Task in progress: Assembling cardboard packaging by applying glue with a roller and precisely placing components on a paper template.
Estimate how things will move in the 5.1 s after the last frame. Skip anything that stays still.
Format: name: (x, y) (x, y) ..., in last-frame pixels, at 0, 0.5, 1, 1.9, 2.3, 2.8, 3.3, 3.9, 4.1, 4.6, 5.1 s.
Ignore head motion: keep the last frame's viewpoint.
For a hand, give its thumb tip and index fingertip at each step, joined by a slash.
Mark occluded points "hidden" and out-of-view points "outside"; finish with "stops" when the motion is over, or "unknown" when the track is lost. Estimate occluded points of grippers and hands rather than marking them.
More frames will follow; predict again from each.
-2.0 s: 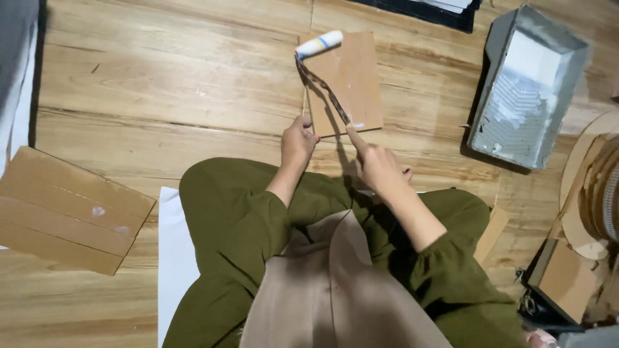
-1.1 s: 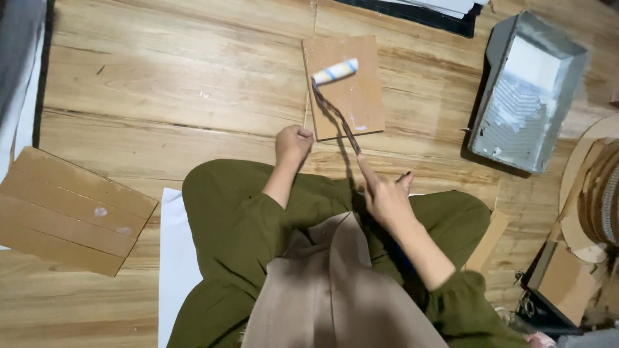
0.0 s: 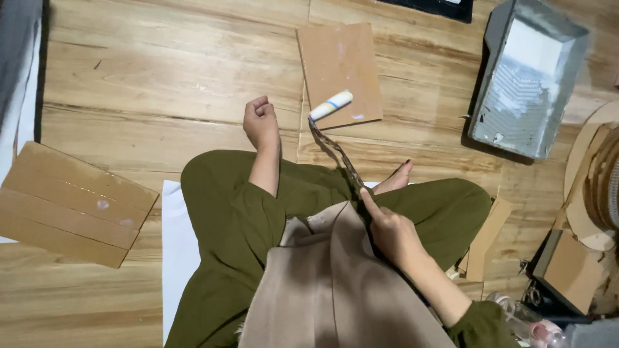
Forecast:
paint roller with blue handle: (350, 169) (379, 148) (387, 166) (549, 102) (519, 136) (522, 134) (522, 134) (522, 134) (521, 132) (611, 99) (603, 64)
rectangular brown cardboard sheet: (339, 76) (339, 76) (339, 76) (339, 76) (339, 76) (333, 71) (337, 71) (131, 69) (123, 82) stops
left hand: (269, 106)/(266, 98) (269, 107)/(265, 99) (269, 106)/(266, 97) (300, 117)/(300, 103) (310, 122)/(305, 106) (314, 120)/(303, 107) (301, 107)/(296, 102) (128, 129)/(123, 123) (127, 149)/(126, 140) (186, 99)/(174, 82) (236, 88)/(228, 71)
right hand: (378, 221)/(363, 192) (394, 204)/(384, 177) (407, 232)/(398, 197) (537, 160)/(552, 137) (497, 176)/(509, 159) (380, 113)/(376, 108) (377, 115)/(375, 118) (513, 180)/(525, 188) (496, 182)/(498, 182) (512, 148)/(525, 132) (517, 117)/(517, 100)

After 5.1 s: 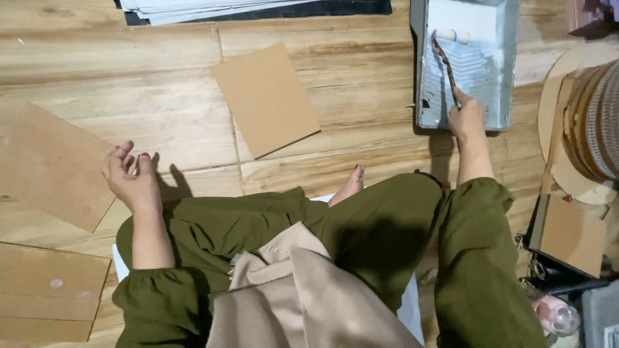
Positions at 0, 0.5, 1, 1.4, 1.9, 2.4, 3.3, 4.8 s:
paint roller with blue handle: (453, 82) (429, 138) (155, 265) (184, 173) (174, 167) (167, 224) (182, 163) (239, 208)
left hand: (145, 157)/(131, 144) (172, 156)/(164, 145) (223, 166)/(221, 154) (215, 164)/(214, 153) (214, 165)/(213, 154) (213, 162)/(214, 152) (203, 164)/(203, 152) (196, 160)/(195, 149)
right hand: (459, 110)/(457, 91) (482, 146)/(480, 123) (323, 228)/(310, 199) (300, 173)/(291, 149) (297, 168)/(285, 144) (312, 226)/(299, 200) (278, 178)/(262, 153) (309, 233)/(297, 209)

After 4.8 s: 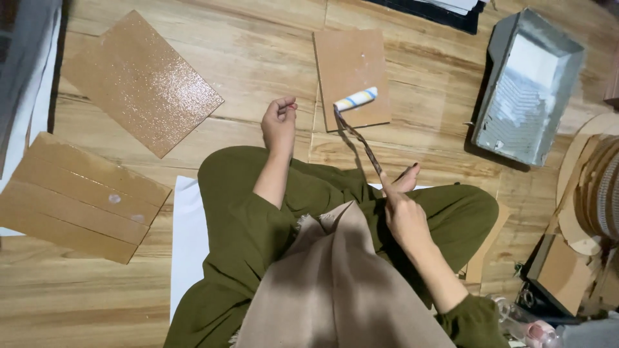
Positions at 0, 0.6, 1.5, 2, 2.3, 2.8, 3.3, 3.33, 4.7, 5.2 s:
paint roller with blue handle: (370, 155) (385, 154) (379, 111) (522, 106) (511, 153) (500, 149) stops
rectangular brown cardboard sheet: (351, 79) (351, 79) (351, 79) (351, 79) (351, 79) (347, 73) (340, 74) (339, 76) outside outside
left hand: (290, 109)/(292, 99) (291, 109)/(293, 97) (295, 113)/(296, 102) (306, 119)/(304, 109) (314, 125)/(305, 112) (327, 124)/(315, 111) (321, 121)/(308, 114) (322, 120)/(308, 114) (197, 31)/(193, 19) (195, 44)/(173, 32)
right hand: (388, 201)/(380, 178) (403, 205)/(394, 178) (395, 156)/(387, 131) (523, 159)/(535, 142) (503, 184)/(511, 176) (401, 118)/(397, 110) (382, 112)/(377, 111) (381, 113)/(375, 113) (407, 103)/(396, 101) (433, 113)/(425, 109)

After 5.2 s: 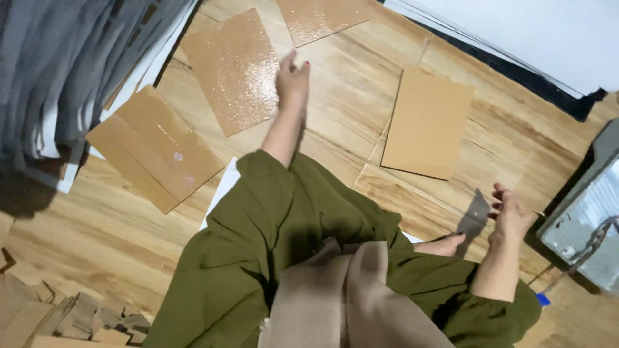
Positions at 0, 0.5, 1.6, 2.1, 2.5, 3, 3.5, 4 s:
paint roller with blue handle: (573, 266) (573, 266) (591, 264) outside (444, 201) (429, 141) (434, 157) (415, 205)
left hand: (306, 66)/(292, 51) (362, 150)/(363, 138) (366, 156)/(367, 144) (364, 161)/(366, 148) (372, 162)/(373, 154) (370, 161)/(372, 152) (373, 164)/(373, 153) (367, 151)/(370, 145)
right hand: (508, 193)/(500, 187) (567, 229)/(579, 229) (570, 311)/(576, 292) (607, 250)/outside (451, 271)/(448, 235) (423, 195)/(428, 167) (429, 214)/(433, 185) (422, 272)/(420, 235)

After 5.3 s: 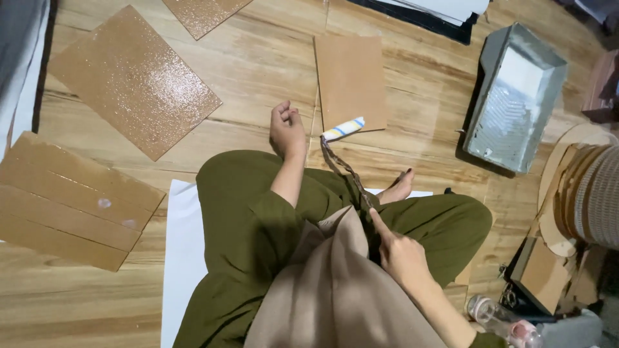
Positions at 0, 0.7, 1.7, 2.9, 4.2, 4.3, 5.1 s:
paint roller with blue handle: (360, 188) (359, 172) (386, 172) (523, 143) (492, 151) stops
rectangular brown cardboard sheet: (350, 84) (350, 84) (350, 84) (350, 84) (348, 85) (347, 85) (323, 52)
left hand: (292, 115)/(287, 104) (293, 113)/(289, 103) (293, 115)/(287, 103) (332, 137)/(327, 127) (337, 134)/(323, 127) (337, 134)/(323, 127) (277, 131)/(275, 119)
right hand: (387, 248)/(376, 210) (384, 235)/(374, 200) (402, 236)/(396, 201) (514, 206)/(528, 174) (387, 120)/(385, 120) (387, 121)/(384, 121) (427, 123)/(407, 117)

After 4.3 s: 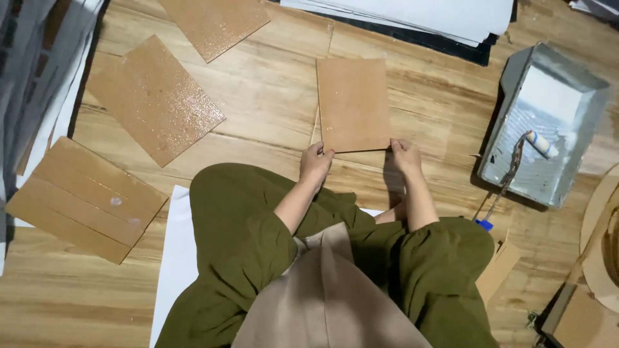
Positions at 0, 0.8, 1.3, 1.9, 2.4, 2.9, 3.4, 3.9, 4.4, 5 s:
paint roller with blue handle: (509, 178) (509, 178) (509, 178) (509, 178) (533, 182) (554, 148) (554, 189) (393, 186) (375, 197) (360, 157)
rectangular brown cardboard sheet: (354, 104) (324, 74) (36, 284) (63, 289) stops
left hand: (335, 150)/(325, 143) (268, 143)/(267, 132) outside outside (136, 216)/(130, 200) (285, 155)/(289, 136) (296, 144)/(301, 129) (324, 153)/(319, 146) (319, 158)/(322, 155) (320, 158)/(322, 157)
right hand: (393, 141)/(391, 141) (422, 144)/(404, 138) unknown

